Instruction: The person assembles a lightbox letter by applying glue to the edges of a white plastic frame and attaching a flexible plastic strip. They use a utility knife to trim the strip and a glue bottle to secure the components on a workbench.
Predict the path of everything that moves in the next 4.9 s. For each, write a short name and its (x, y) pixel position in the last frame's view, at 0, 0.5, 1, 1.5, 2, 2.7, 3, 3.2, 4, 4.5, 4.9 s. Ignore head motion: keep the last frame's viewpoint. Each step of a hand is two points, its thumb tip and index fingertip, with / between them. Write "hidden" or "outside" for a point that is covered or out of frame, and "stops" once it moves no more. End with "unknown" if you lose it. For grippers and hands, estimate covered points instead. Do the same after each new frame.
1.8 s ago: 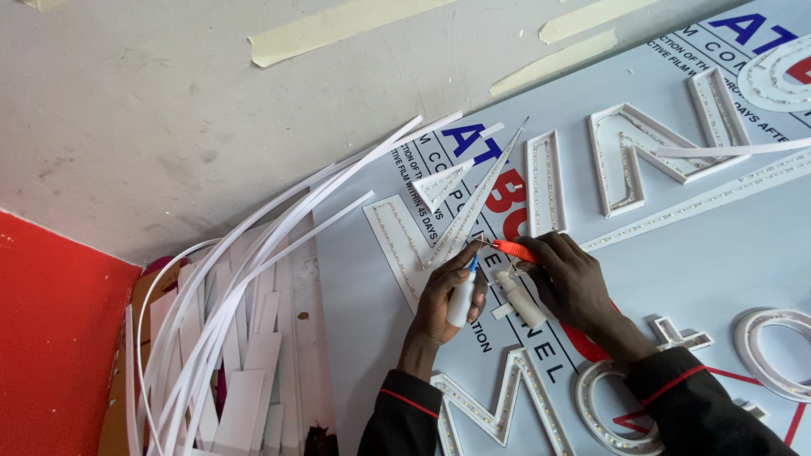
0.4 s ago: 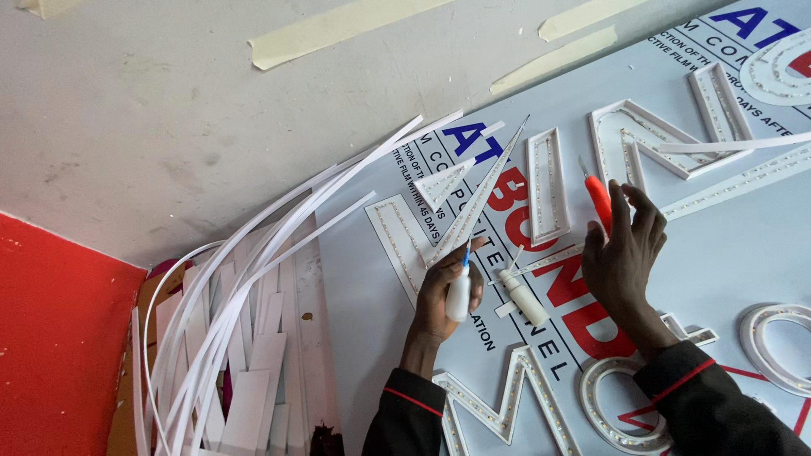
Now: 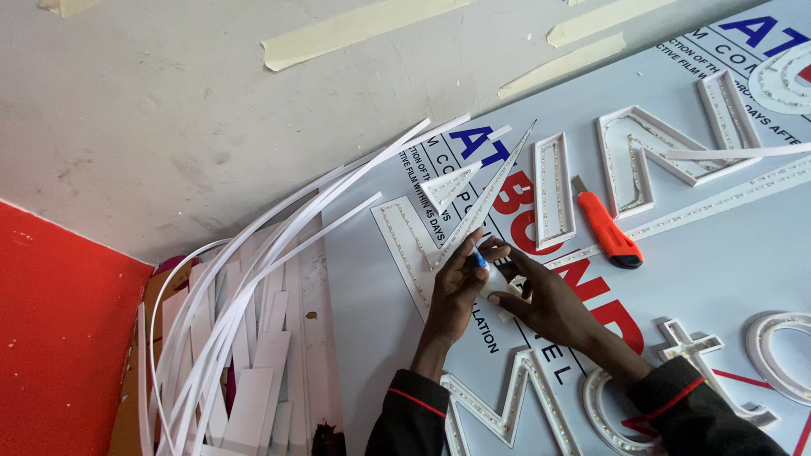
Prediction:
glue bottle with blue nozzle: (479, 269) (557, 228) (555, 236) (570, 252) (628, 279) (512, 154) (511, 157) (509, 157) (504, 159) (512, 151) (519, 141)
long flexible white plastic strip: hidden outside outside outside (409, 391) (332, 437) (349, 425) (348, 426) (344, 429) (345, 425) (349, 424)
left hand: (486, 271)/(480, 230) (480, 260)/(483, 256) outside outside/(648, 417) (442, 255)/(464, 218) (463, 206)/(462, 196) (459, 197)/(460, 192) (453, 198)/(456, 191) stops
right hand: (494, 300)/(495, 245) (551, 238)/(570, 217) (553, 245)/(567, 225) (565, 262)/(578, 244) (630, 285)/(626, 260) (497, 163)/(507, 139) (494, 163)/(500, 145) (494, 162)/(499, 144) (498, 170)/(495, 151) (498, 154)/(515, 141) (504, 139)/(520, 135)

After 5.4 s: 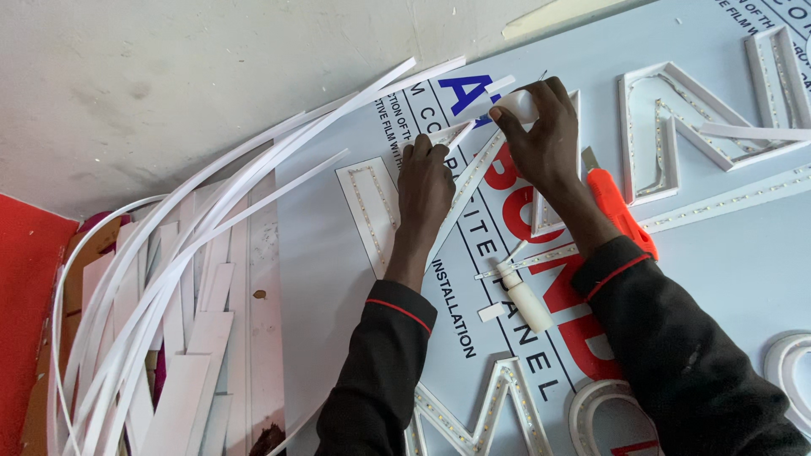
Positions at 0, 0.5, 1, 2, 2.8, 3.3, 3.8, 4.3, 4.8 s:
glue bottle with blue nozzle: (517, 106) (513, 110) (516, 109) (509, 110) (502, 115) (503, 116) (500, 118) (507, 110) (518, 99)
right hand: (493, 107)/(511, 98) (491, 112)/(507, 95) (490, 111)/(509, 101) (486, 114)/(501, 96) (476, 122)/(492, 103) (475, 120)/(490, 99) (474, 125)/(484, 104) (480, 113)/(495, 91) (493, 98)/(513, 91)

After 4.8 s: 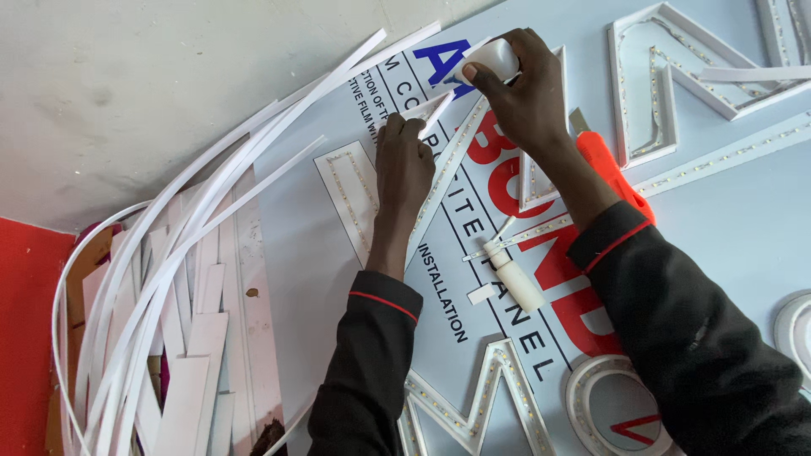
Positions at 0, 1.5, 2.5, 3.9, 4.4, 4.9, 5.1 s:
glue bottle with blue nozzle: (490, 63) (494, 93) stops
small white spray bottle: (517, 280) (517, 280) hidden (433, 180) (445, 203) (438, 214) (438, 214)
left hand: (413, 146)/(423, 122) (420, 141)/(425, 125) (423, 142)/(428, 126) (421, 143)/(427, 127) (424, 147)/(426, 127) stops
right hand: (464, 64)/(486, 54) (521, 148)/(529, 145) (448, 96)/(476, 122) (458, 116)/(483, 150) (463, 118)/(472, 160) (461, 144)/(431, 112) (455, 153)/(426, 126)

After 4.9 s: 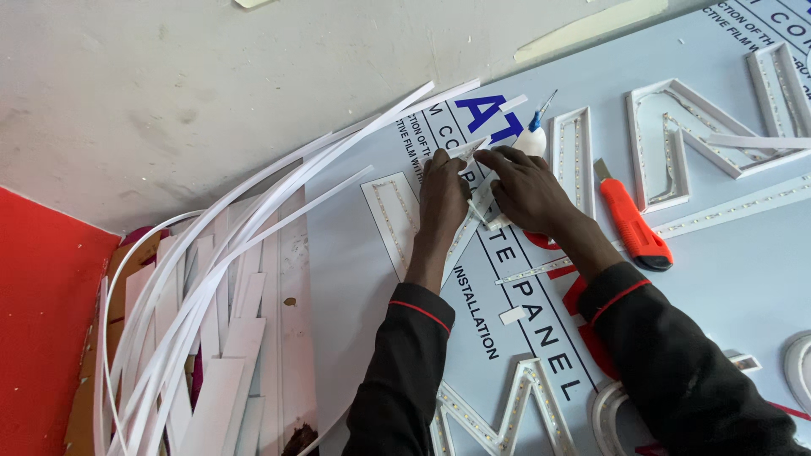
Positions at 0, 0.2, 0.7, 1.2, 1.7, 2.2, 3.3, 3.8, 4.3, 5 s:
orange utility knife: (631, 222) (631, 222) (631, 222) (631, 222) (608, 192) (592, 246) (569, 201) (550, 173) (559, 208) (479, 216)
small white spray bottle: (498, 222) (498, 222) (498, 222) (498, 222) (498, 222) (498, 222) (498, 222) (537, 215) (626, 223) (619, 208)
long flexible white plastic strip: (326, 433) (327, 432) (318, 434) (309, 437) (301, 445) (300, 447) (300, 449) (298, 451) (303, 443) (304, 446)
left hand: (465, 181)/(465, 163) (462, 183)/(465, 165) (438, 201)/(443, 189) (436, 201)/(441, 191) (433, 200)/(433, 186) (428, 205)/(432, 204) stops
right hand: (497, 181)/(474, 152) (491, 189)/(467, 164) (489, 196)/(466, 160) (482, 184)/(469, 158) (576, 220)/(604, 184) (620, 198)/(609, 178) (558, 238)/(566, 225) (542, 220)/(542, 196) (536, 242)/(573, 206) (494, 232)/(470, 203)

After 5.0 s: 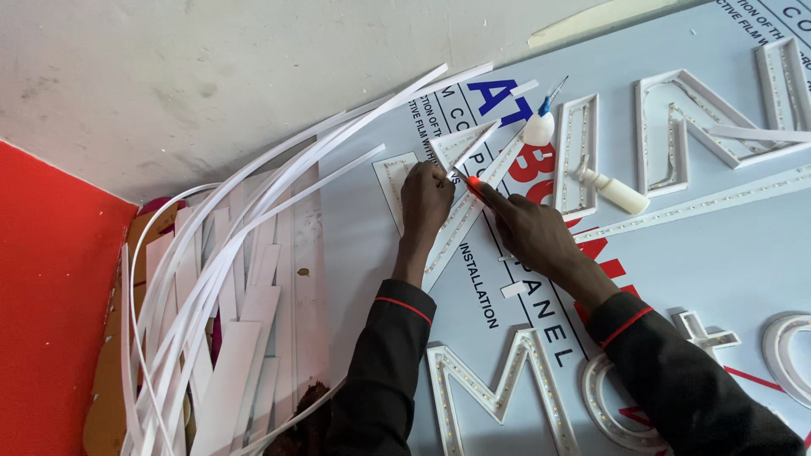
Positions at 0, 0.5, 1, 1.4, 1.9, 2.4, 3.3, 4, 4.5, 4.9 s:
orange utility knife: (488, 198) (486, 199) (486, 197) (495, 190) (515, 181) (522, 186) (527, 221) stops
glue bottle with blue nozzle: (539, 128) (539, 128) (539, 128) (539, 128) (539, 128) (539, 128) (539, 128) (506, 135) (485, 152) (480, 155)
long flexible white plastic strip: (317, 404) (318, 404) (318, 404) (421, 264) (324, 394) (322, 396) (426, 245) stops
left hand: (443, 184)/(445, 183) (443, 183)/(444, 181) (444, 184)/(445, 182) (432, 192)/(429, 187) (447, 173)/(454, 167) (445, 175)/(453, 172) (444, 177)/(454, 170) stops
right hand: (501, 214)/(479, 185) (499, 218)/(476, 188) (498, 221)/(473, 189) (504, 212)/(493, 179) (521, 204)/(519, 174) (532, 208)/(531, 178) (539, 147)/(570, 102) (486, 147)/(500, 124) (469, 160)/(475, 142) (465, 160)/(469, 145)

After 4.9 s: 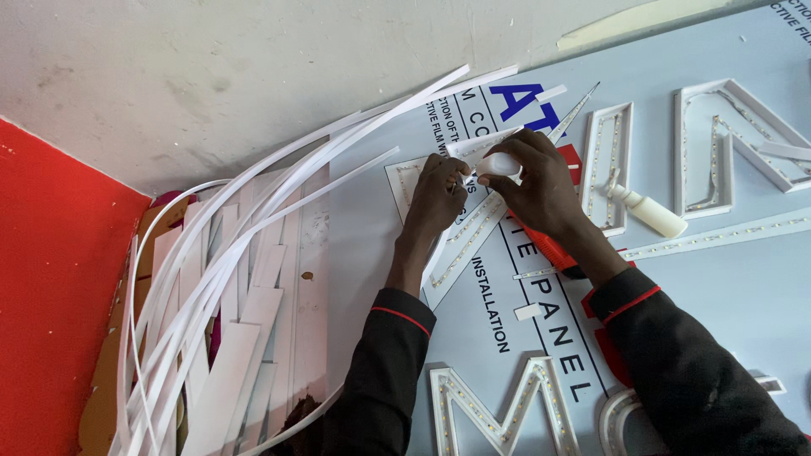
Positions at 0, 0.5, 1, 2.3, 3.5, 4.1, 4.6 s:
glue bottle with blue nozzle: (498, 166) (499, 168) (513, 151) (442, 120) (609, 126) (583, 164) (576, 174)
right hand: (481, 170)/(487, 155) (482, 173)/(488, 158) (491, 159)/(504, 138) (438, 130)/(427, 110) (591, 138)/(596, 116) (580, 180)/(587, 144) (573, 190)/(583, 155)

